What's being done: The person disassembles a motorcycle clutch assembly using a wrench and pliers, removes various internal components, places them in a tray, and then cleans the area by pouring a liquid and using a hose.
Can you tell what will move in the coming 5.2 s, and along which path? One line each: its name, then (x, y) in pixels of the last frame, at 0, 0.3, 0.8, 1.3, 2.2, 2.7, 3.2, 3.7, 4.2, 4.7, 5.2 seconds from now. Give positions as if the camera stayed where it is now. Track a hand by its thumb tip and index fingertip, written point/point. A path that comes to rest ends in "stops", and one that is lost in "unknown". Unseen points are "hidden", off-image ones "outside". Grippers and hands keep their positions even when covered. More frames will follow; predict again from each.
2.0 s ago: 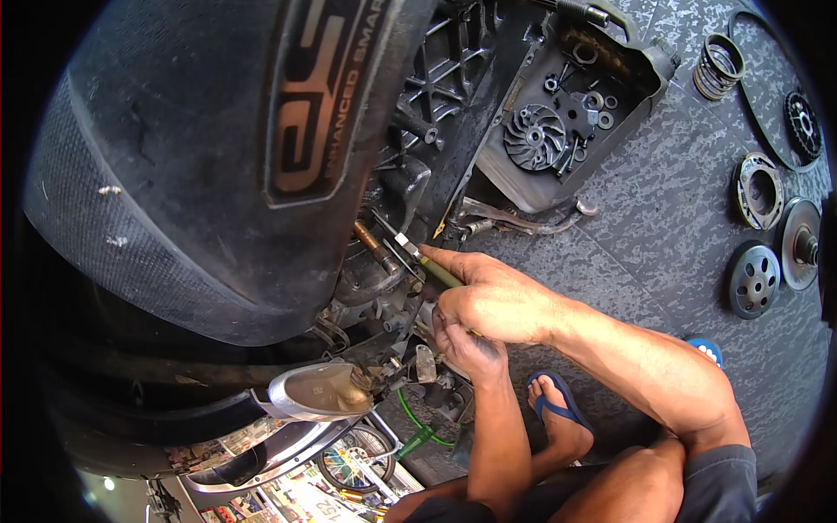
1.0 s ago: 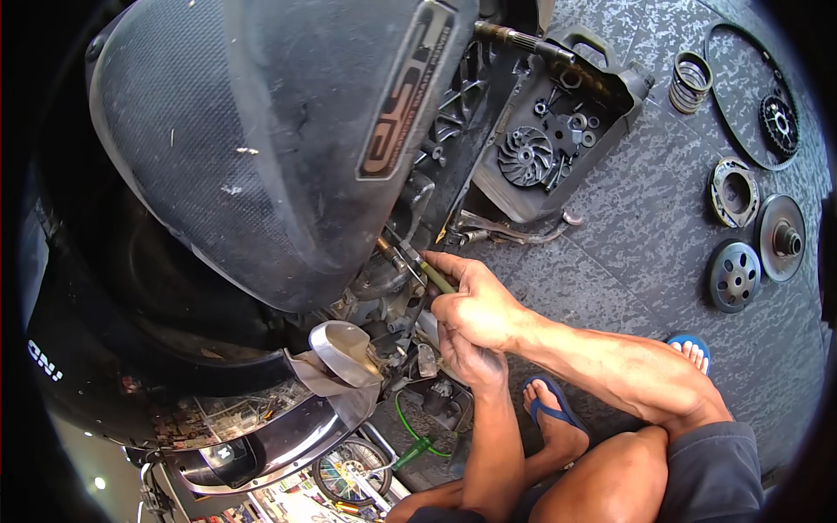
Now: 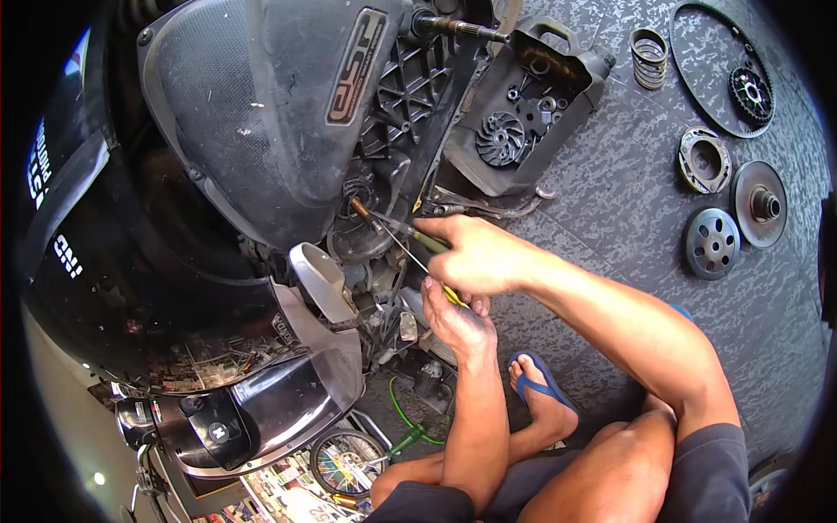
green-handled pliers: (417, 235) (394, 217) (398, 220) (526, 213) (588, 277) (569, 352) (487, 407) (477, 396) (460, 391) (456, 404) (427, 360)
yellow-handled screwdriver: (435, 280) (434, 286) (438, 283) (508, 274) (480, 364) (470, 390) hidden hidden hidden hidden hidden
grey cloth rag: hidden hidden hidden hidden hidden (391, 369) (391, 369) (391, 369) (406, 350) (437, 388) (432, 420)
left hand: (425, 279)/(445, 274) (424, 285)/(447, 282) (429, 284)/(453, 286) (501, 286)/(520, 290) (494, 335)/(501, 334) (468, 399)/(481, 400) (423, 328)/(423, 329) (428, 369)/(439, 368) (417, 333)/(412, 326) (432, 383)/(439, 377) (418, 422)/(424, 414)
right hand: (446, 265)/(423, 221) (413, 248)/(399, 217) (427, 257)/(408, 221) (549, 244)/(518, 210) (633, 332)/(580, 269) (591, 387)/(579, 336) (490, 448)/(499, 397) (479, 422)/(481, 380) (467, 407)/(467, 383) (461, 412)/(457, 397) (429, 374)/(439, 359)

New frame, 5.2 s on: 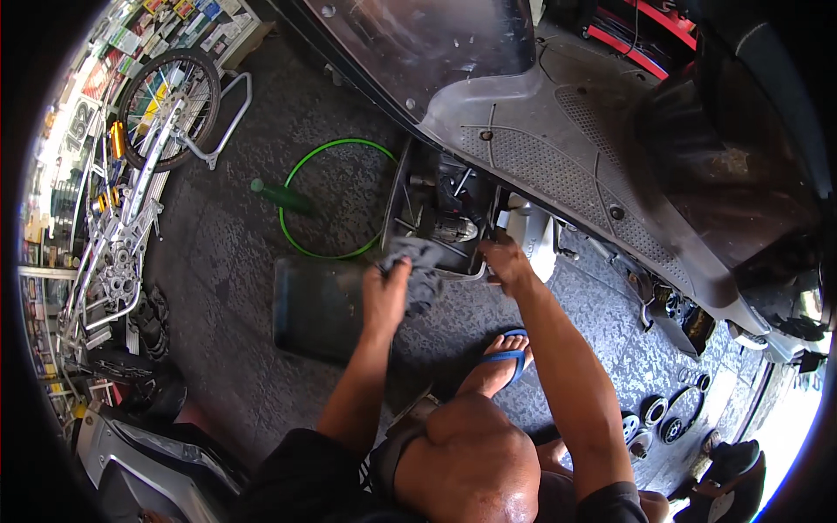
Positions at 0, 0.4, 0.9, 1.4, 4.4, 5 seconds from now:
grey cloth rag: (415, 271) (496, 305) (526, 131) (497, 114) stops
left hand: (409, 256)/(413, 254) (500, 307)/(482, 282) (544, 141)/(507, 114) (440, 238)/(428, 205) unknown
right hand: (480, 246)/(480, 241) (505, 293)/(486, 299) (537, 303)/(534, 284) unknown

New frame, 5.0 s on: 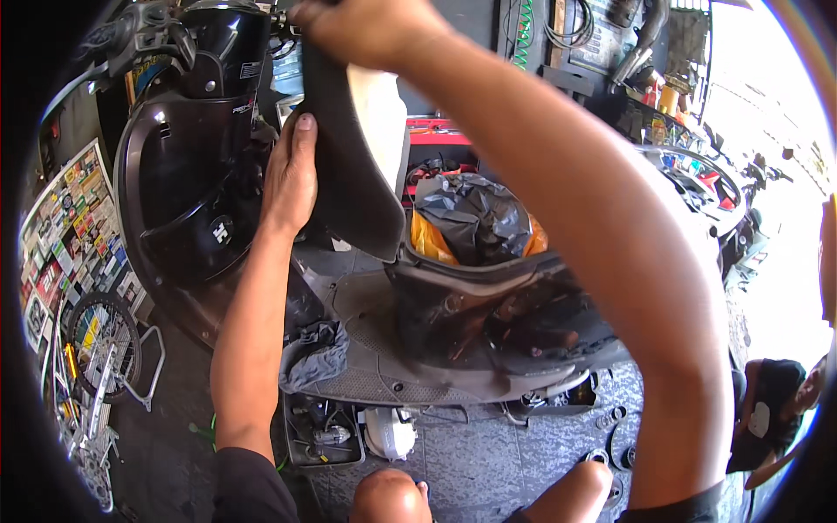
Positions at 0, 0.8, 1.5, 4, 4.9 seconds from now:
black scooter seat: (353, 137) (472, 219) stops
green plastic bottle: hidden hidden hidden (221, 440) (465, 468)
left hand: (304, 116)/(303, 110) (319, 441)/(318, 452) (347, 498)/(345, 507) (210, 435)/(188, 427) (437, 475)/(427, 459)
right hand: (305, 18)/outside (636, 161)/(644, 159) (646, 177)/(654, 176) (653, 356)/(655, 345) (533, 467)/(520, 472)

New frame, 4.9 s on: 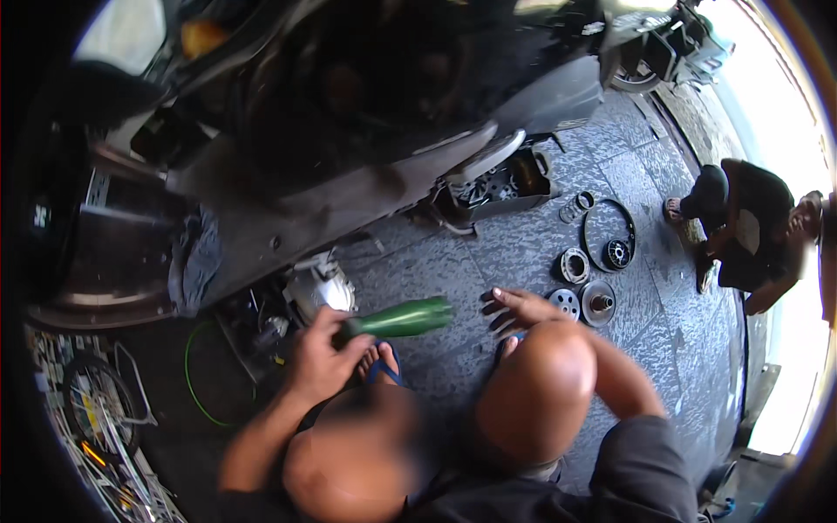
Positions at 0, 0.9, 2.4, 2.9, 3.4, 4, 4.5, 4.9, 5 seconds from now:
green plastic bottle: (399, 319) (567, 276) (565, 249) (548, 246) (560, 178) (569, 179) (545, 235) (529, 247) (522, 251)
green bottle cap: hidden hidden hidden hidden hidden (449, 267) (450, 276) (450, 283) (450, 284)
left hand: (365, 341)/(347, 323) (522, 234)/(503, 247) (521, 206)/(500, 220) (491, 191)/(480, 213) (466, 245)/(460, 267) (461, 261)/(446, 270) (455, 280)/(441, 272) (466, 304)/(455, 287) (457, 323)/(450, 305)
right hand: (496, 290)/(486, 299) (560, 308)/(545, 302) (553, 283)/(537, 276) (554, 280)/(542, 269) (544, 201)/(554, 184) (564, 206)/(577, 198) (516, 277)/(528, 263) (502, 269)/(515, 255) (502, 269)/(514, 255)

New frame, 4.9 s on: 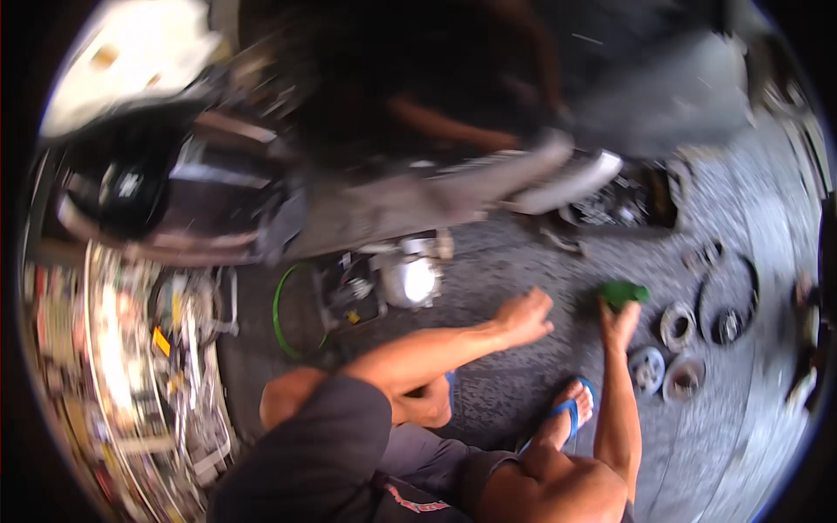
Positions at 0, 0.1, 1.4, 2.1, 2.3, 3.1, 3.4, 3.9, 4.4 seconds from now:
green plastic bottle: (623, 293) (613, 295) (605, 300) stops
green hose: (277, 311) (277, 311) (253, 358) (253, 360) (232, 381) (89, 346) hidden hidden hidden
left hand: (539, 330)/(535, 309) (521, 348)/(521, 327) (324, 323)/(319, 325) (318, 296)/(318, 299) (269, 312)/(275, 317) (130, 285)/(111, 265) unknown
right hand: (596, 299)/(615, 287) (596, 299)/(614, 288) (515, 435)/(520, 431) (515, 376)/(521, 374) (559, 324)/(565, 323) (143, 373)/(181, 359) unknown

